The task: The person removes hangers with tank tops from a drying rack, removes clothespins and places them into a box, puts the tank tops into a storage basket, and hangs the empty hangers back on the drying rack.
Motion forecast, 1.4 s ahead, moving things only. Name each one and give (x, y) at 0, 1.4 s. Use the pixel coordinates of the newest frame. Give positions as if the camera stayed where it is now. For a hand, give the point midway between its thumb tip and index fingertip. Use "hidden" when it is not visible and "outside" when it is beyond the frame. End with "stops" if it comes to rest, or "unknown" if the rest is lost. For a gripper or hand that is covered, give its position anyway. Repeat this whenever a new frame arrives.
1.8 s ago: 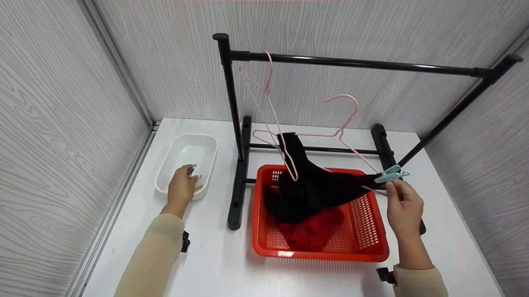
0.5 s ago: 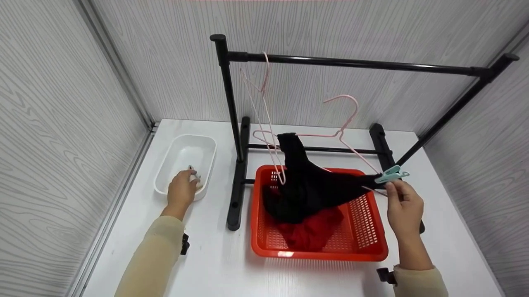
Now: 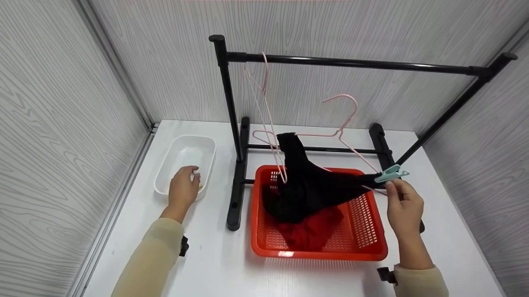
left hand: (195, 167) (246, 145)

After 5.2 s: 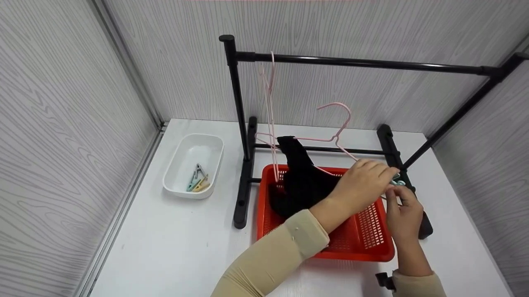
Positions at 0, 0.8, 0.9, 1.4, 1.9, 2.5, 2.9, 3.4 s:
black tank top: (306, 181) (304, 182) (303, 182) (303, 182) (298, 180) (322, 193) (312, 188) (311, 187)
large teal clothespin: (398, 179) (395, 178) (394, 177) (389, 173) (368, 168) (327, 158) (288, 147) (246, 145)
left hand: (391, 173) (389, 174) (390, 173) (387, 168) (370, 163) (327, 152) (286, 140) (244, 138)

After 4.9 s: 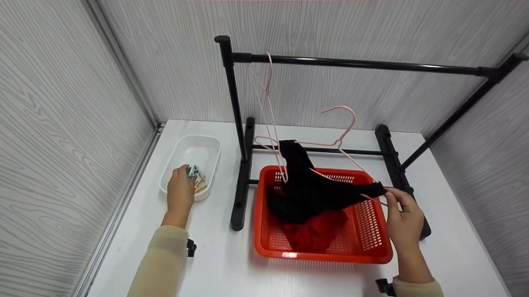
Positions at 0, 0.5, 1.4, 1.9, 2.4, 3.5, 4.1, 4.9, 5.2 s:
large teal clothespin: (192, 172) (190, 175) (192, 184) stops
left hand: (188, 167) (187, 170) (186, 175) (189, 175) (204, 167) (261, 145) (284, 141) (294, 143) (287, 145)

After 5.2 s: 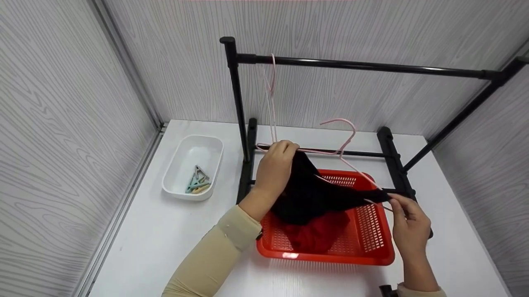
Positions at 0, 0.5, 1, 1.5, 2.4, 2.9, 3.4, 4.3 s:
pink wire hanger: (336, 164) (335, 167) (340, 166) (345, 168) (346, 170) (347, 168) (347, 168) (343, 170)
left hand: (290, 146) (280, 148) (274, 148) (268, 149) (258, 151) (257, 158) (267, 172) (278, 194)
right hand: (387, 194) (388, 195) (397, 196) (402, 197) (404, 197) (407, 196) (405, 197) (401, 198)

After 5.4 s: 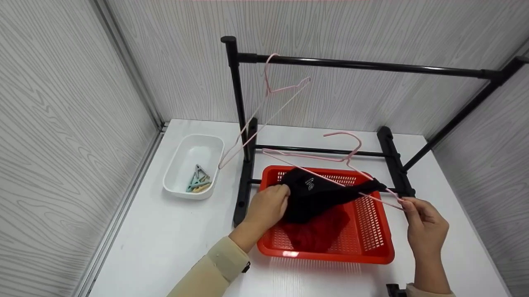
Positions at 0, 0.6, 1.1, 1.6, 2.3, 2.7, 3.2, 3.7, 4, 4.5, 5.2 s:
pink wire hanger: (341, 169) (340, 169) (337, 171) (334, 171) (333, 171) (333, 171) (332, 172) (328, 170) (326, 168) (322, 166) (319, 165)
left hand: (283, 190) (284, 158) (291, 152) (288, 154) (284, 156) (283, 156) (283, 157) (280, 156) (277, 155) (274, 154) (270, 153)
right hand: (400, 197) (399, 197) (395, 197) (392, 195) (393, 190) (389, 182) (375, 182) (390, 182) (399, 183) (410, 186) (415, 194)

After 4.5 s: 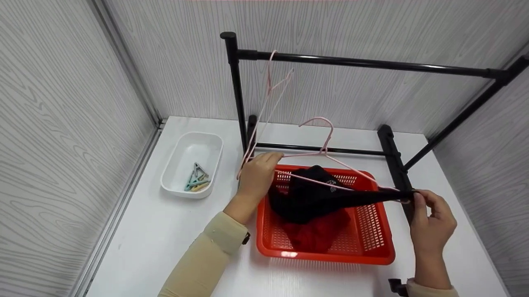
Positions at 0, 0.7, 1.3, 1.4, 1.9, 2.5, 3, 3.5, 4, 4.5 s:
right hand: (412, 187) (416, 194) (411, 197) (406, 197) (372, 197) (346, 205) (338, 214) (337, 215) (356, 201) (384, 181)

